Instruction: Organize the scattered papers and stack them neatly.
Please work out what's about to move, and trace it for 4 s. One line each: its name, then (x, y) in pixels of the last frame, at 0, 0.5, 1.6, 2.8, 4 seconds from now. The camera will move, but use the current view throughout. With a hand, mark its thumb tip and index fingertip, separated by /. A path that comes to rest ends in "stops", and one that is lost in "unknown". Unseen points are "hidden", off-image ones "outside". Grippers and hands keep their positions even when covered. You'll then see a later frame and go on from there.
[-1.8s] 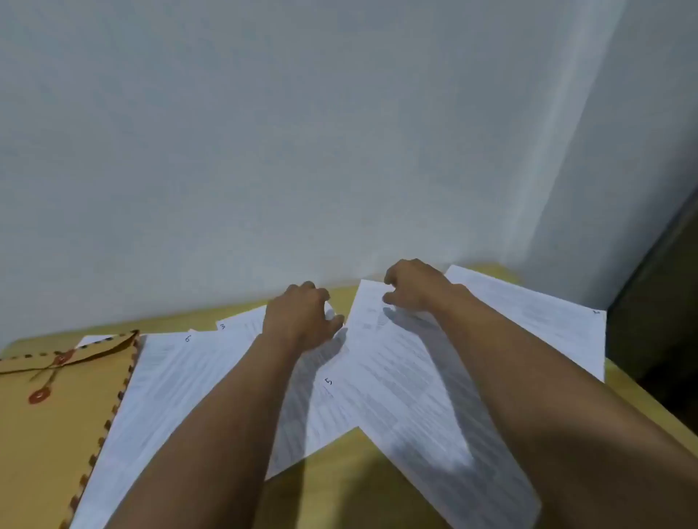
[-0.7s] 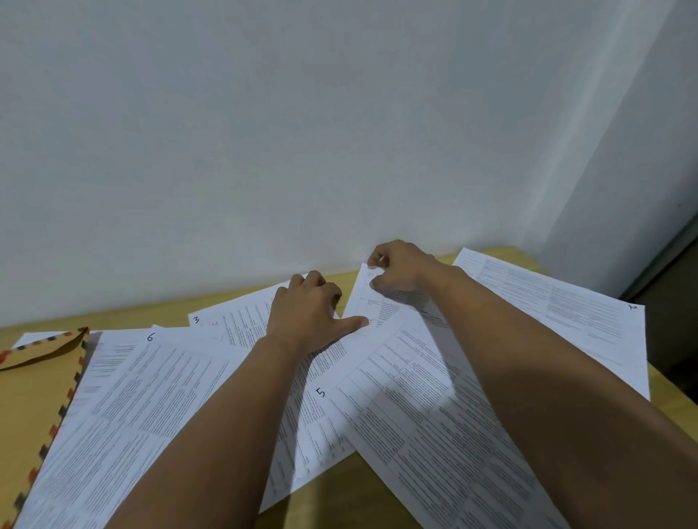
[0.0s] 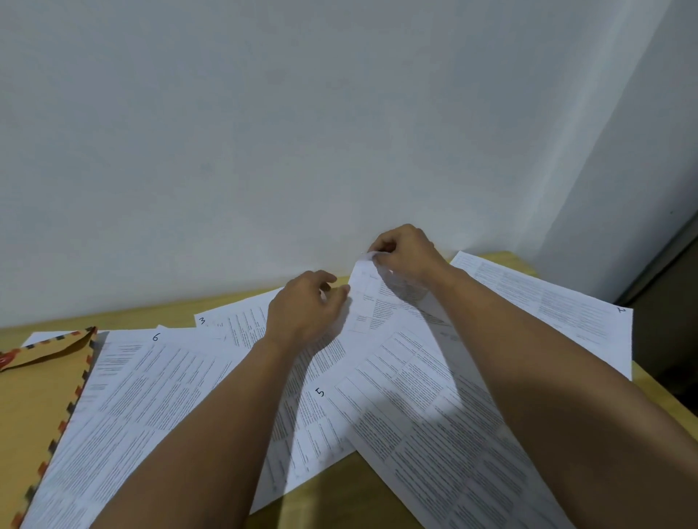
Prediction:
printed sheet numbered 1: (390, 301) (412, 267) (323, 279) (394, 371) (317, 308)
printed sheet numbered 2: (551, 312) (551, 312) (551, 312) (545, 334) (509, 232)
left hand: (347, 286)/(337, 281) (334, 246)/(337, 233) (113, 230)/(140, 215) (412, 291)/(424, 294) (309, 137)/(323, 165)
right hand: (376, 258)/(369, 259) (392, 185)/(383, 182) (485, 246)/(488, 246) (644, 327)/(650, 331) (537, 86)/(506, 108)

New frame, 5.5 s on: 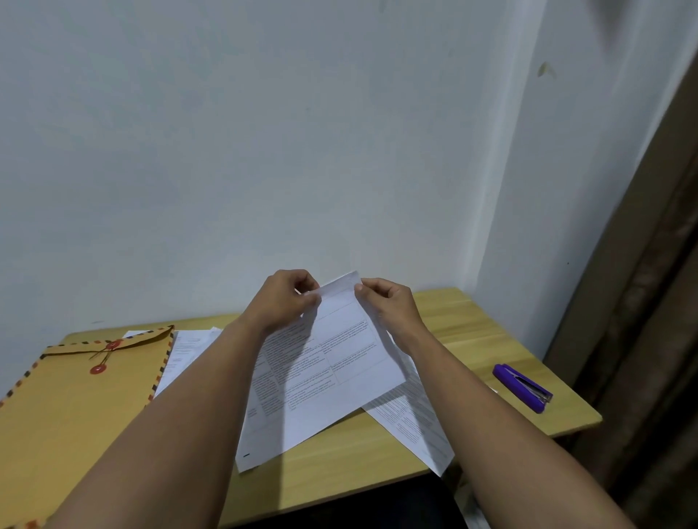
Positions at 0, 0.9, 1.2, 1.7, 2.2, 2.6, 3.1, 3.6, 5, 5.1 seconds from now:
printed sheet numbered 1: (311, 369) (311, 374) (312, 370) (310, 369) (308, 366) (297, 366) (267, 366) (205, 351) (219, 364) (221, 356)
printed sheet numbered 3: (296, 342) (296, 342) (296, 342) (296, 342) (296, 342) (296, 342) (296, 342) (296, 342) (307, 309) (312, 293)
left hand: (315, 297)/(316, 299) (319, 299)/(324, 300) (319, 293)/(323, 295) (320, 292)/(325, 294) (315, 288)/(321, 289) (297, 286)/(307, 286) (260, 283)/(273, 285) (201, 268)/(211, 271) (219, 297)/(238, 299) (220, 290)/(240, 292)
right hand: (357, 288)/(353, 289) (361, 287)/(357, 290) (364, 285)/(356, 289) (365, 287)/(356, 288) (366, 295)/(355, 290) (363, 319)/(352, 307) (342, 325)/(331, 310) (284, 313)/(277, 305) (328, 259)/(333, 257) (343, 248)/(346, 248)

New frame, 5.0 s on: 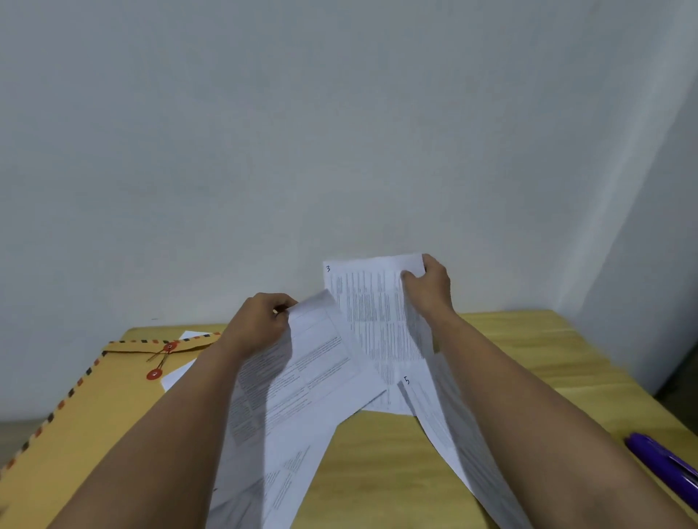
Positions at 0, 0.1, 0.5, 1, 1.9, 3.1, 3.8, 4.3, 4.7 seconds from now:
printed sheet numbered 1: (278, 390) (282, 384) (320, 369) (361, 400) (355, 398) (386, 433) (387, 437) (386, 432) (387, 428)
printed sheet numbered 3: (376, 327) (385, 311) (451, 284) (469, 387) (411, 453) hidden hidden hidden hidden
left hand: (281, 311)/(301, 314) (284, 305)/(305, 308) (320, 279)/(340, 284) (367, 312)/(383, 316) (355, 321)/(374, 325) (388, 335)/(411, 340) (402, 344)/(401, 348) (397, 340)/(401, 346) (395, 339)/(399, 344)
right hand: (405, 271)/(410, 268) (426, 260)/(431, 260) (522, 279)/(533, 267) (536, 381)/(549, 355) (438, 367)/(458, 356) (459, 320)/(453, 318) (444, 343)/(444, 333) stops

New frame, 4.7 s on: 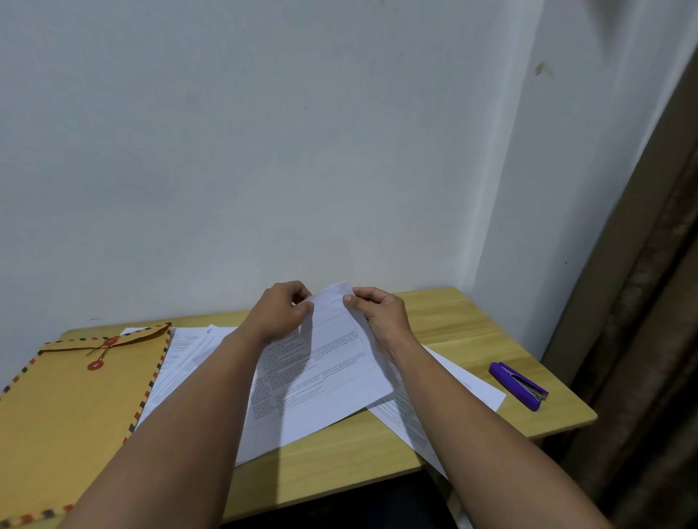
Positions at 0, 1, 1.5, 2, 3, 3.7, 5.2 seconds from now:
printed sheet numbered 1: (302, 372) (295, 379) (294, 373) (299, 378) (263, 380) (269, 375) (107, 422)
printed sheet numbered 5: (422, 405) (422, 405) (422, 405) (422, 405) (410, 382) (396, 354) (392, 347)
left hand: (308, 304)/(310, 307) (293, 307)/(307, 305) (295, 304)/(318, 279) (303, 309)/(323, 287) (268, 305)/(287, 287) (269, 309)/(290, 290) (104, 351)/(134, 333)
right hand: (343, 301)/(347, 296) (355, 318)/(346, 288) (357, 323)/(349, 292) (365, 334)/(357, 303) (410, 356)/(429, 351) (404, 339)/(428, 335) (233, 329)/(233, 322)

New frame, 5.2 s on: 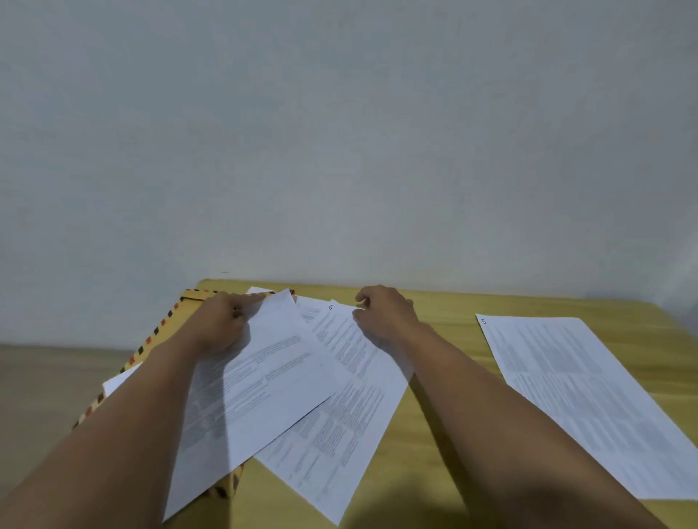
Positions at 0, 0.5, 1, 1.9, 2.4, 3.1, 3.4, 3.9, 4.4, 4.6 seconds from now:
printed sheet numbered 1: (234, 390) (233, 389) (237, 393) (232, 392) (306, 350) (415, 362) (404, 346) (417, 355) (427, 352) (430, 350)
printed sheet numbered 4: (311, 310) (299, 304) (299, 305) (352, 262) (496, 288) (575, 406) (556, 409) (555, 410) (548, 413) (577, 381)
left hand: (236, 316)/(262, 300) (225, 327)/(254, 306) (228, 328)/(260, 307) (227, 334)/(237, 329) (297, 272)/(324, 245) (427, 288)/(458, 266) (421, 275)/(442, 261) (426, 284)/(453, 268) (432, 280)/(463, 262) (438, 274)/(469, 256)
right hand: (359, 313)/(357, 302) (301, 313)/(315, 299) (294, 307)/(304, 295) (377, 230)/(373, 226) (555, 279)/(561, 265) (669, 390)/(696, 387) (587, 371)/(622, 355) (585, 370)/(624, 361) (618, 353)/(627, 358) (641, 332)/(628, 337)

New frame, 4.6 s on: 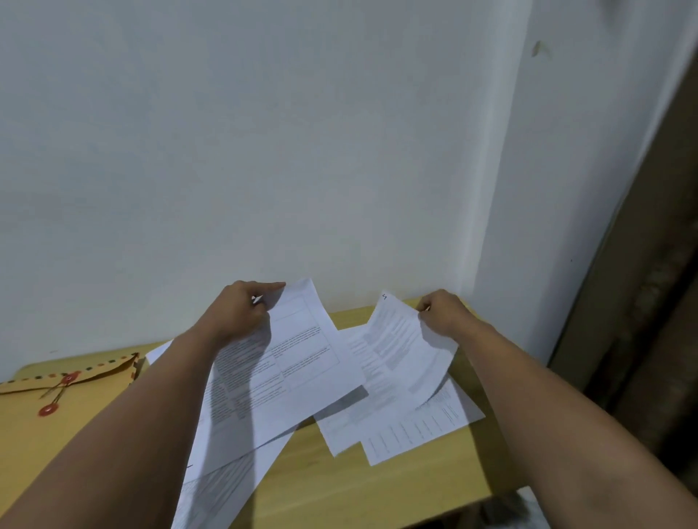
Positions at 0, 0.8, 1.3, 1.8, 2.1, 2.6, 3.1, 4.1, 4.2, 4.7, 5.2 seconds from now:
printed sheet numbered 1: (260, 373) (318, 347) (330, 353) (325, 324) (308, 322) (295, 415) (294, 420) (284, 410) (284, 411) (265, 400) (281, 413)
printed sheet numbered 4: (387, 365) (403, 297) (414, 316) hidden hidden hidden hidden hidden hidden hidden hidden
left hand: (255, 306)/(282, 285) (291, 276)/(322, 248) (307, 283)/(332, 254) (292, 254)/(289, 268) (284, 249)/(284, 255) (287, 344)/(300, 344) (290, 344)/(307, 341) (288, 338)/(308, 324) (289, 337)/(307, 324) (275, 320)/(289, 303) (284, 338)/(311, 311)
right hand: (425, 316)/(417, 322) (390, 257)/(383, 247) (372, 271)/(367, 269) (359, 237)/(354, 235) (358, 252)/(354, 248) (349, 336)/(337, 331) (351, 342)/(332, 333) (343, 340)/(338, 316) (345, 339)/(339, 315) (351, 350)/(335, 321) (333, 321)/(330, 318)

